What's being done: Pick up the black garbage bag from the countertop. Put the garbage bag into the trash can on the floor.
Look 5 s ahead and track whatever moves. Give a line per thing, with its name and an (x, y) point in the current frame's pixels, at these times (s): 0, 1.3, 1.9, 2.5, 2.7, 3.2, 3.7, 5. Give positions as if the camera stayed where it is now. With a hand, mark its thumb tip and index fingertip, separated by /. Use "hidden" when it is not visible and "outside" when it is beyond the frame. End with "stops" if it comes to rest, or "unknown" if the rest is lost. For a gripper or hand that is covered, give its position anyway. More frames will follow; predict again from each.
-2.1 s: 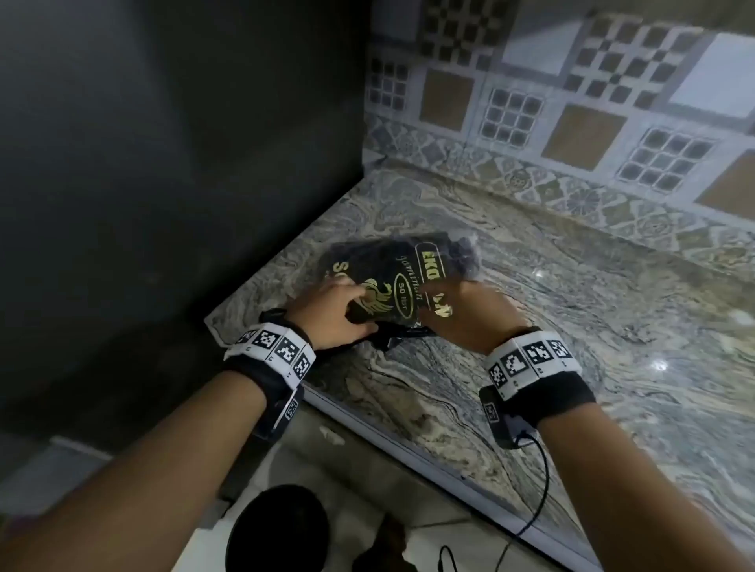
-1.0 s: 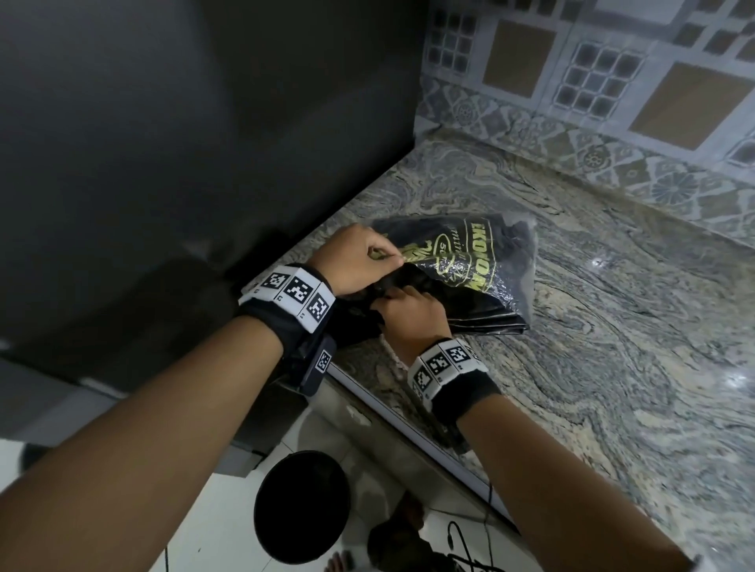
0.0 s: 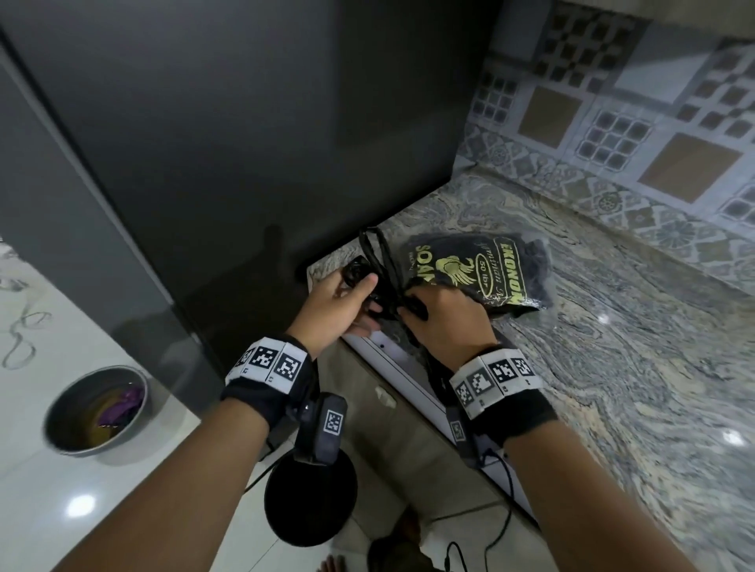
black garbage bag: (385, 289) (376, 410) (264, 414) (270, 452) (274, 452) (257, 440) (271, 459) (298, 441)
left hand: (376, 275)/(374, 284) (323, 364)/(334, 371) (181, 395)/(196, 391) (177, 443)/(193, 439) (187, 460)/(203, 450) (198, 491)/(212, 470) (223, 508)/(235, 489) (262, 453)/(268, 440)
right hand: (400, 308)/(404, 304) (362, 379)/(357, 365) (276, 377)/(290, 384) (284, 384)/(308, 397) (299, 396)/(297, 402) (296, 383)/(319, 404) (305, 407)/(321, 414) (328, 416)/(336, 416)

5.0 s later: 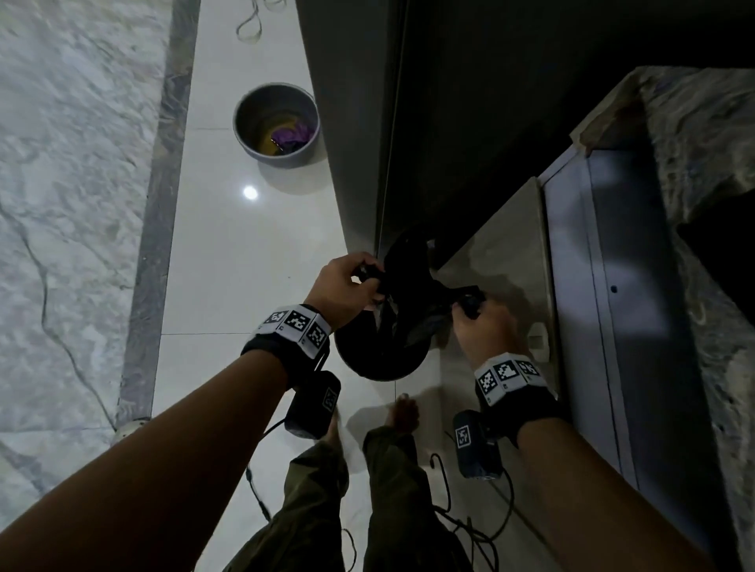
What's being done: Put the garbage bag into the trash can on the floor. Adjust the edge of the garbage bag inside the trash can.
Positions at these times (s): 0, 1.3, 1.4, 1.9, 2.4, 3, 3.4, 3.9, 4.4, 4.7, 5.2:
black garbage bag: (409, 301) (375, 323) (375, 324) (375, 328) (372, 327) (374, 327) (378, 317) (378, 304) (382, 316) (384, 330) (382, 331)
left hand: (368, 282)/(383, 275) (329, 319)/(310, 321) (325, 329)/(307, 323) (331, 333)/(321, 319) (336, 334)/(329, 311) (340, 330)/(330, 303) (343, 329)/(335, 293) (348, 310)/(336, 281) (349, 311)/(337, 314) (343, 340)/(337, 330) (340, 348)/(343, 329)
right hand: (459, 305)/(465, 310) (437, 321)/(440, 326) (439, 322)/(439, 326) (437, 320)/(441, 333) (439, 322)/(428, 320) (426, 332)/(420, 334) (435, 309)/(436, 309) (421, 298)/(429, 287) (421, 297)/(423, 314) (423, 341)/(424, 349) (426, 351)/(423, 344)

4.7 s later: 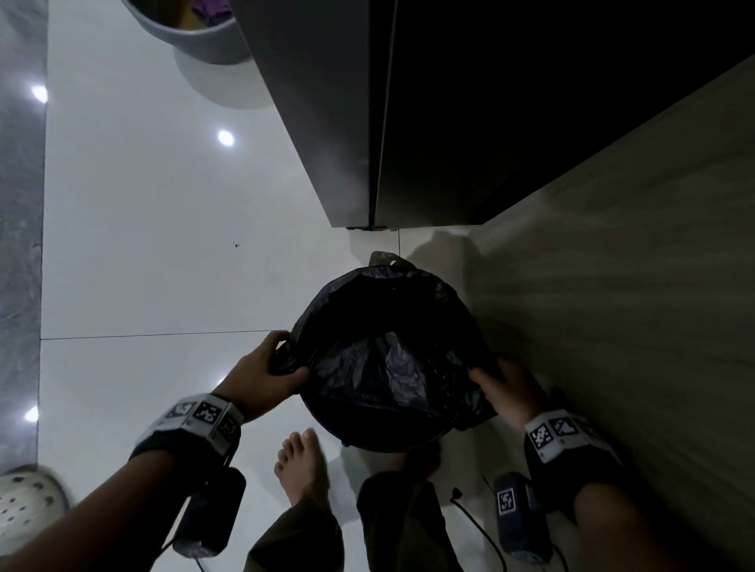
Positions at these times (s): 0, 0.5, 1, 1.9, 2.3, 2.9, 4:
left hand: (310, 375)/(301, 349) (304, 392)/(310, 354) (312, 414)/(313, 411) (327, 426)/(329, 414) (329, 419)/(323, 432) (357, 413)/(339, 409) (333, 358)/(315, 342)
right hand: (463, 370)/(465, 381) (474, 393)/(466, 377) (437, 442)/(435, 423) (462, 422)/(456, 421) (466, 385)/(471, 388) (501, 358)/(501, 344) (473, 341)/(471, 339)

